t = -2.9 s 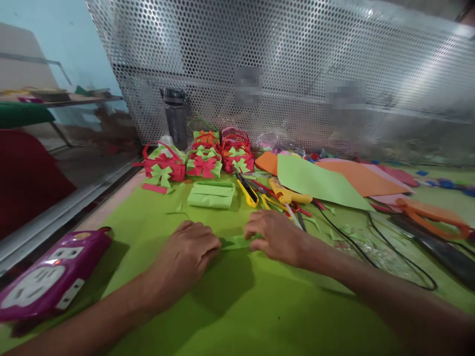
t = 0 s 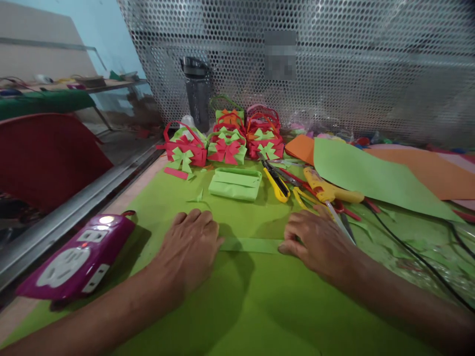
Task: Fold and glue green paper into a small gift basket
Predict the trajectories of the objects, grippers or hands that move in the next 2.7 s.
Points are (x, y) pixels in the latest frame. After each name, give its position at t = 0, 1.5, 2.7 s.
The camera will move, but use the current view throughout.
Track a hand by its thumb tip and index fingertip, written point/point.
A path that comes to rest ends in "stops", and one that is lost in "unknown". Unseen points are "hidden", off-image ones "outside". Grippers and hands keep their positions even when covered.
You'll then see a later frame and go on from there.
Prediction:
green paper strip: (251, 245) (250, 243) (265, 236)
left hand: (216, 234)/(210, 247) (170, 261)/(216, 247) (241, 246)/(252, 241)
right hand: (280, 244)/(292, 250) (285, 239)/(294, 240) (286, 238)/(280, 242)

